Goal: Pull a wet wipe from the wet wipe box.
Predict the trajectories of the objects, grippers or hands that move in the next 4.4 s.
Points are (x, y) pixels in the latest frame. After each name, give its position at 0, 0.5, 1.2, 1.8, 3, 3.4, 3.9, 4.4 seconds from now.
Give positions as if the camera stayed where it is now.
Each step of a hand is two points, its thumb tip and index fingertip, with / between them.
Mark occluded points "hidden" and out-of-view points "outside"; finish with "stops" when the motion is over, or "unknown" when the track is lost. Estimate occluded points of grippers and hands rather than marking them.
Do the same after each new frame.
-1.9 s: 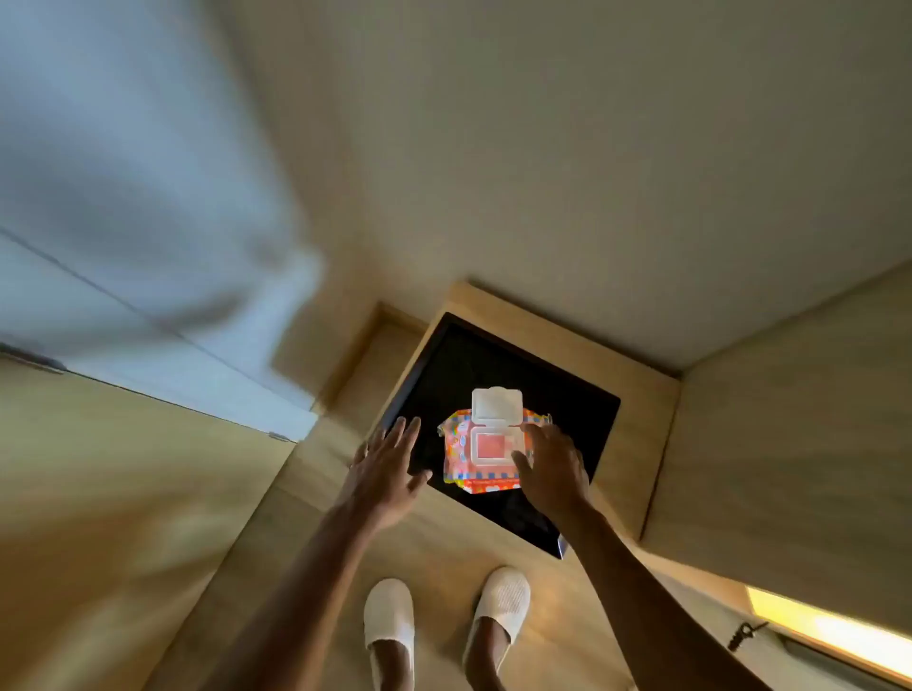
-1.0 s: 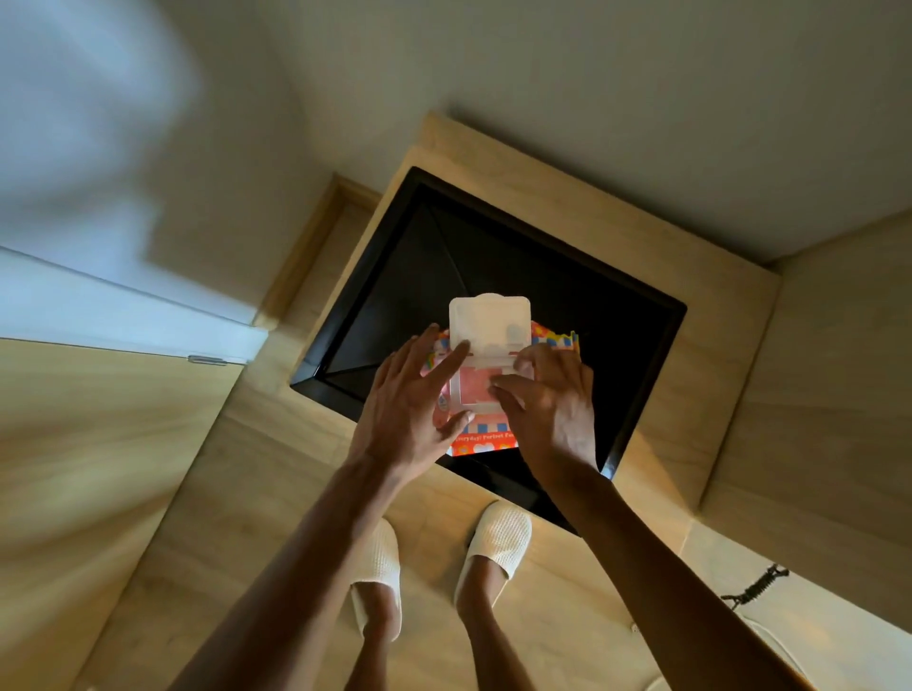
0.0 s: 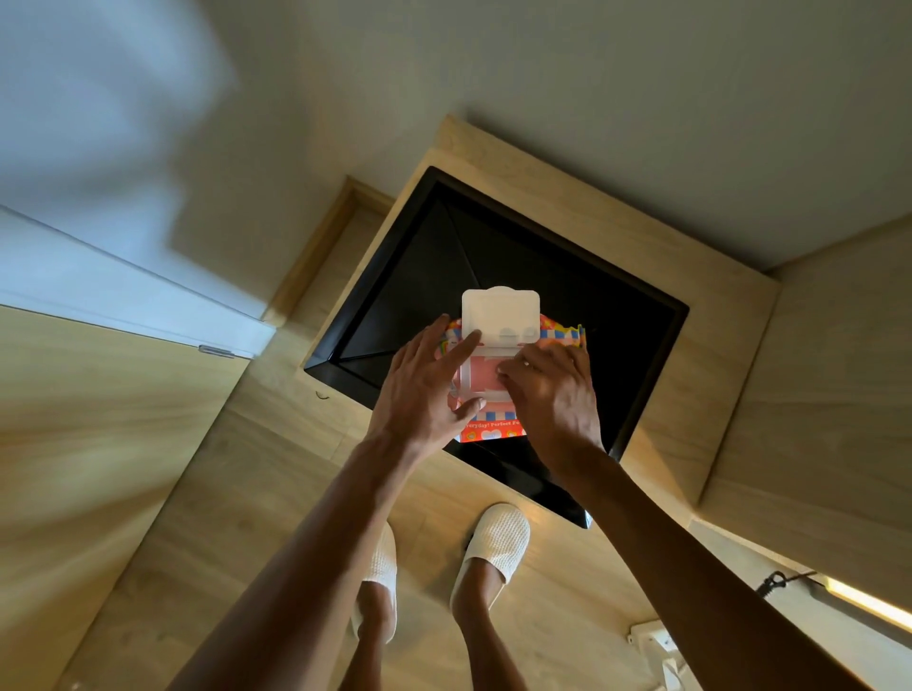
white wet wipe: hidden hidden hidden hidden (504, 371) (508, 363) (507, 368) (543, 338)
left hand: (487, 405)/(471, 332) (488, 404)/(472, 332) (487, 402)/(470, 330) (488, 401)/(469, 334) (500, 396)/(478, 329) stops
right hand: (496, 398)/(511, 373) (514, 406)/(515, 371) (514, 418)/(516, 369) (510, 395)/(513, 372) (508, 375)/(517, 359) (525, 349)/(531, 341) (514, 355)/(516, 353) (578, 291)/(570, 287)

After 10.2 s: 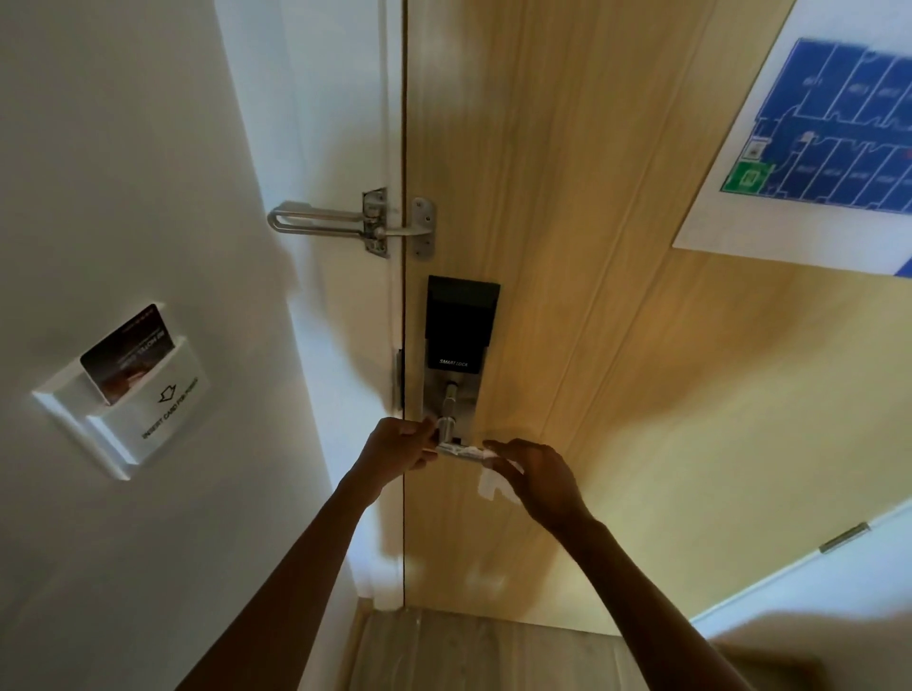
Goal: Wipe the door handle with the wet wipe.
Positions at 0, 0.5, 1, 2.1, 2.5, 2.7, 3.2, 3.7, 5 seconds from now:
white wet wipe: (493, 482) (554, 454) (499, 460) (519, 470) (449, 443) (438, 447) (443, 450) (534, 478) (480, 417)
left hand: (435, 417)/(439, 434) (428, 409)/(435, 428) (433, 406)/(442, 427) (423, 399)/(436, 425) (402, 384)/(416, 415) (405, 379)/(421, 412) (419, 381)/(421, 410) (423, 379)/(418, 414) (414, 375)/(425, 417)
right hand: (489, 458)/(486, 441) (562, 421)/(554, 427) (504, 445)/(501, 433) (524, 457)/(516, 449) (452, 447)/(451, 434) (447, 439)/(447, 443) (453, 463)/(453, 443) (531, 465)/(522, 454) (490, 425)/(490, 414)

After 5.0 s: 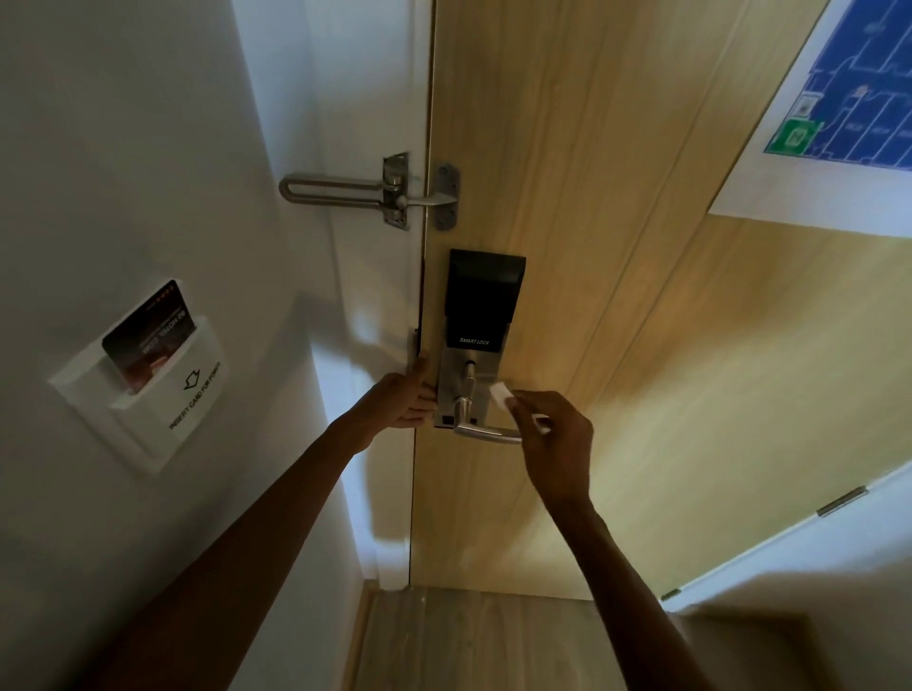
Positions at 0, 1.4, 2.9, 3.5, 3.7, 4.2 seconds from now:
white wet wipe: (503, 396) (496, 450) (530, 448) (529, 441) (501, 439) (521, 445)
right hand: (514, 403)/(513, 392) (507, 448)/(511, 432) (561, 432)/(543, 424) (556, 447)/(536, 439) (560, 448)/(513, 444) (594, 456)/(539, 449)

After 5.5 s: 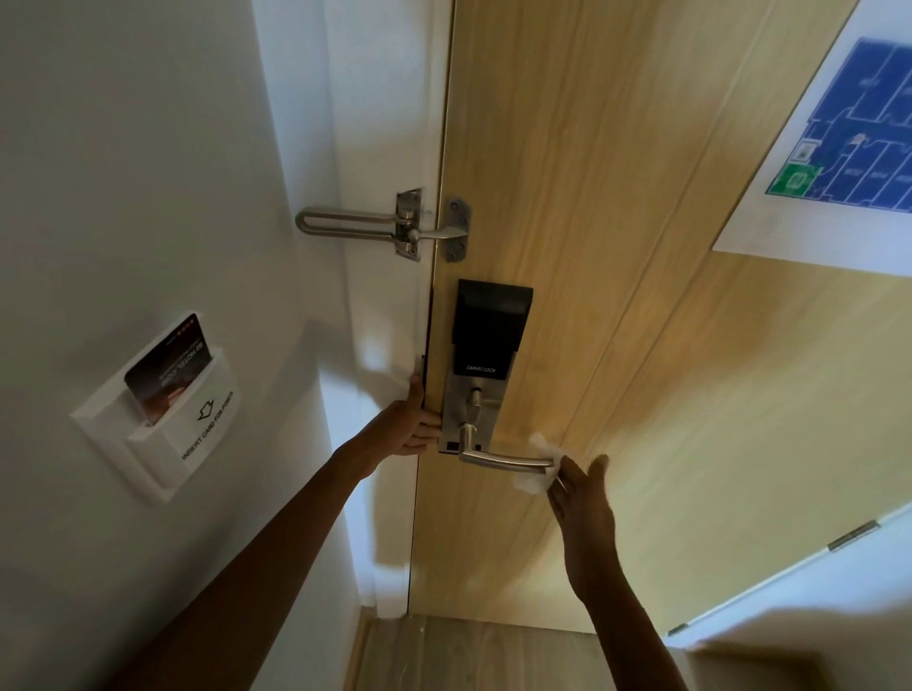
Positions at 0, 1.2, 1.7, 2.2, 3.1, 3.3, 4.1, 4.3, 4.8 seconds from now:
white wet wipe: (539, 466) (466, 445) (466, 445) (466, 444) (489, 442) (494, 442) (472, 445) (470, 446) (484, 418)
left hand: (422, 380)/(446, 428) (425, 382)/(450, 427) (420, 379)/(440, 424) (420, 377)/(441, 422) (419, 381)/(445, 429) (419, 380)/(448, 429) (454, 438)/(440, 441) (447, 433)/(424, 434) (481, 428)/(473, 446)
right hand: (595, 457)/(553, 449) (476, 461)/(471, 441) unknown

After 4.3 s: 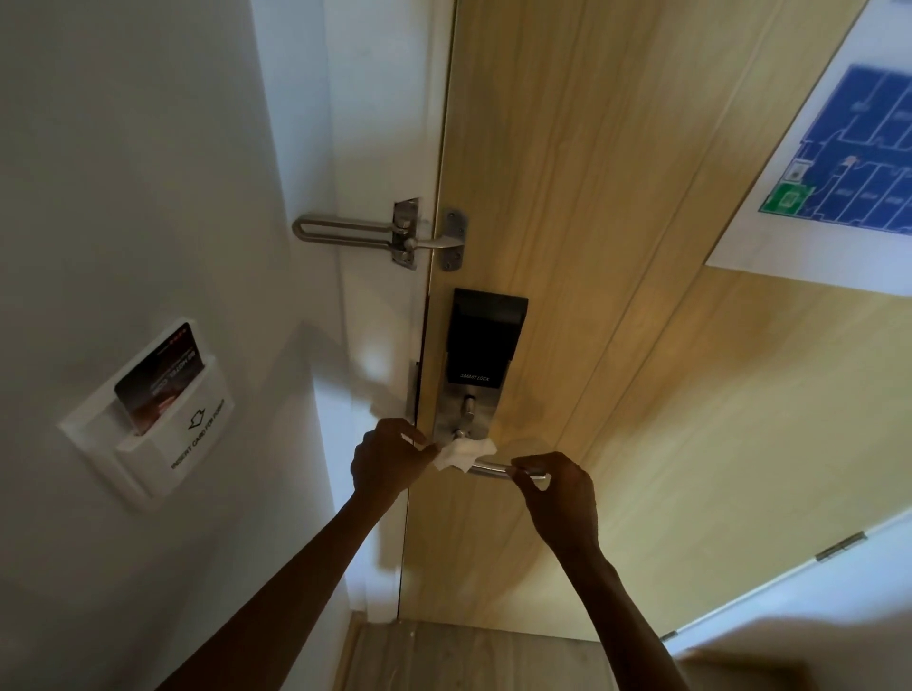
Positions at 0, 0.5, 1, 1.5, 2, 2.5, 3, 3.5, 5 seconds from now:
white wet wipe: (463, 453) (478, 426) (473, 435) (472, 436) (470, 453) (470, 452) (458, 448) (450, 460) (531, 482)
left hand: (441, 439)/(418, 440) (475, 436)/(466, 453) (471, 434)/(453, 448) (465, 435)/(456, 449) (465, 435)/(460, 457) (452, 437)/(454, 465) (434, 433)/(434, 439) (428, 410)/(441, 427) (422, 419)/(432, 424)
right hand: (511, 470)/(516, 462) (516, 473)/(515, 463) (516, 473)/(515, 461) (517, 474)/(515, 461) (517, 473)/(515, 462) (512, 464)/(509, 454) (478, 443)/(478, 448) (456, 466)/(467, 452) (545, 479)/(547, 467)

